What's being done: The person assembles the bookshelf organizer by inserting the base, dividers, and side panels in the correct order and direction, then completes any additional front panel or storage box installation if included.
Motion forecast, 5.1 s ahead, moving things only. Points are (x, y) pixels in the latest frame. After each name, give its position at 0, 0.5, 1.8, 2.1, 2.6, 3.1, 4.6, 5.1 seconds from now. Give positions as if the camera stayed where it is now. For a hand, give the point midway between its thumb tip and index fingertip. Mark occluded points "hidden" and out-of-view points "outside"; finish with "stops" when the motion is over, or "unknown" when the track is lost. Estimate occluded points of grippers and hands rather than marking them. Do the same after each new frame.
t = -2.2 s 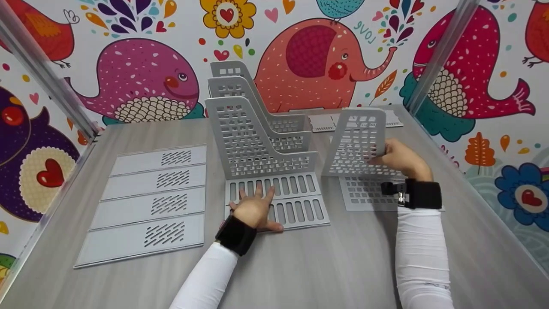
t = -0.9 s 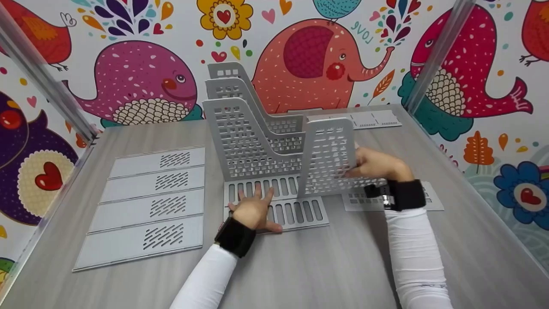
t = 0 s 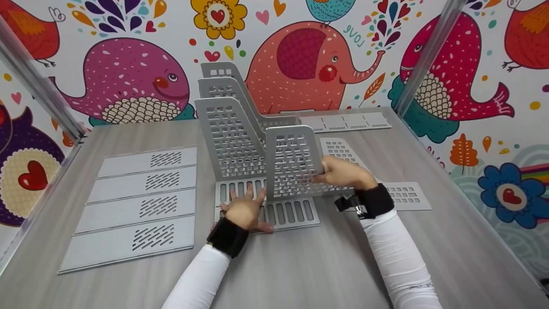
gray L-shaped lattice divider: (298, 173) (302, 174) (285, 170) (269, 171) (250, 171) (249, 168) (255, 140) (255, 140)
gray L-shaped lattice side panel: (347, 159) (347, 159) (347, 159) (347, 159) (347, 159) (347, 159) (351, 178) (354, 172)
gray slotted organizer base with dividers: (255, 156) (255, 156) (255, 156) (255, 156) (255, 156) (267, 140) (267, 124) (267, 124)
right hand: (308, 185) (314, 190) (328, 190) (312, 192) (292, 193) (301, 186) (357, 184) (357, 174)

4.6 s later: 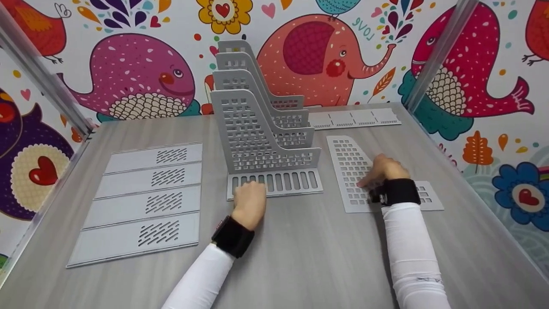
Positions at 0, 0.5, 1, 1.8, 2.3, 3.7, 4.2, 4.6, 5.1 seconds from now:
gray L-shaped lattice side panel: (358, 178) (360, 173) (358, 158) (361, 162) (333, 165) (292, 167) (256, 170) stops
right hand: (364, 183) (365, 172) (357, 159) (359, 166) (332, 171) (339, 185) (308, 188) (303, 188) (322, 161)

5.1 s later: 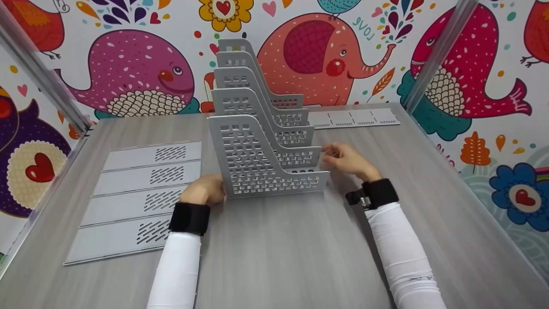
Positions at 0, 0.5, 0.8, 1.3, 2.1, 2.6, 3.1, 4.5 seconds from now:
gray L-shaped lattice divider: (264, 127) (264, 129) (265, 130) (263, 139) (280, 157) (289, 168) (305, 178) (307, 184)
gray L-shaped lattice side panel: (256, 167) (256, 168) (256, 169) (261, 173) (284, 192) (295, 202) (321, 210) (322, 214)
gray slotted organizer base with dividers: (270, 120) (271, 120) (273, 119) (274, 115) (290, 120) (300, 125) (309, 133) (309, 138)
left hand: (219, 201) (215, 146) (219, 146) (209, 136) (215, 144) (215, 170) (229, 199) (249, 202)
right hand: (321, 160) (318, 167) (322, 161) (338, 147) (360, 134) (367, 134) (368, 132) (353, 158)

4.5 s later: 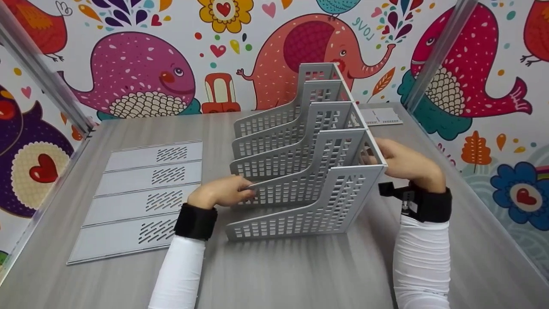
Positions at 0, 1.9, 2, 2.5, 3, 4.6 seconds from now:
gray L-shaped lattice divider: (307, 184) (343, 185) (343, 186) (342, 185) (346, 185) (358, 179)
gray L-shaped lattice side panel: (322, 213) (357, 214) (357, 215) (356, 215) (361, 213) (373, 206)
gray slotted organizer base with dividers: (306, 137) (336, 140) (336, 141) (335, 141) (339, 140) (350, 134)
gray four-section vented panel: (143, 197) hidden (145, 199) (178, 196) (209, 195) (234, 188)
right hand: (353, 158) (380, 105) (375, 109) (377, 115) (378, 113) (397, 109)

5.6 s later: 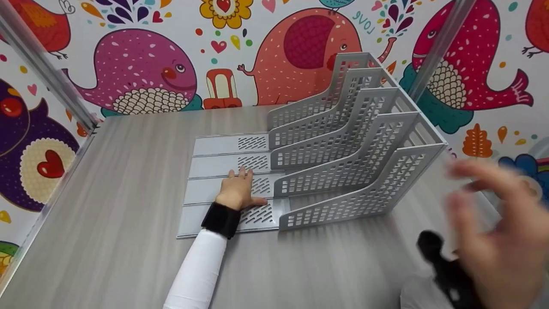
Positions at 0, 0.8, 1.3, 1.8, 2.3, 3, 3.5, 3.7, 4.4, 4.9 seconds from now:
gray L-shaped lattice side panel: (371, 200) (378, 197) (377, 197) (376, 198) (395, 174) stops
right hand: (448, 173) (304, 217) (303, 215) (302, 216) (291, 188) (286, 179) (294, 152) (303, 152) stops

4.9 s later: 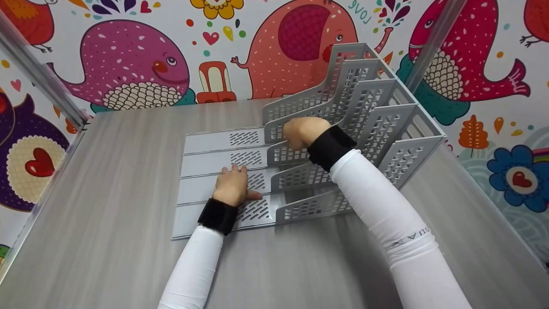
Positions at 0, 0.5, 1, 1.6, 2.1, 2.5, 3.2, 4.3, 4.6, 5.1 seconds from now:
right hand: (300, 147) (299, 147) (298, 147) (298, 136) (304, 132) (304, 130) (302, 129) (301, 131) (301, 128) (299, 105)

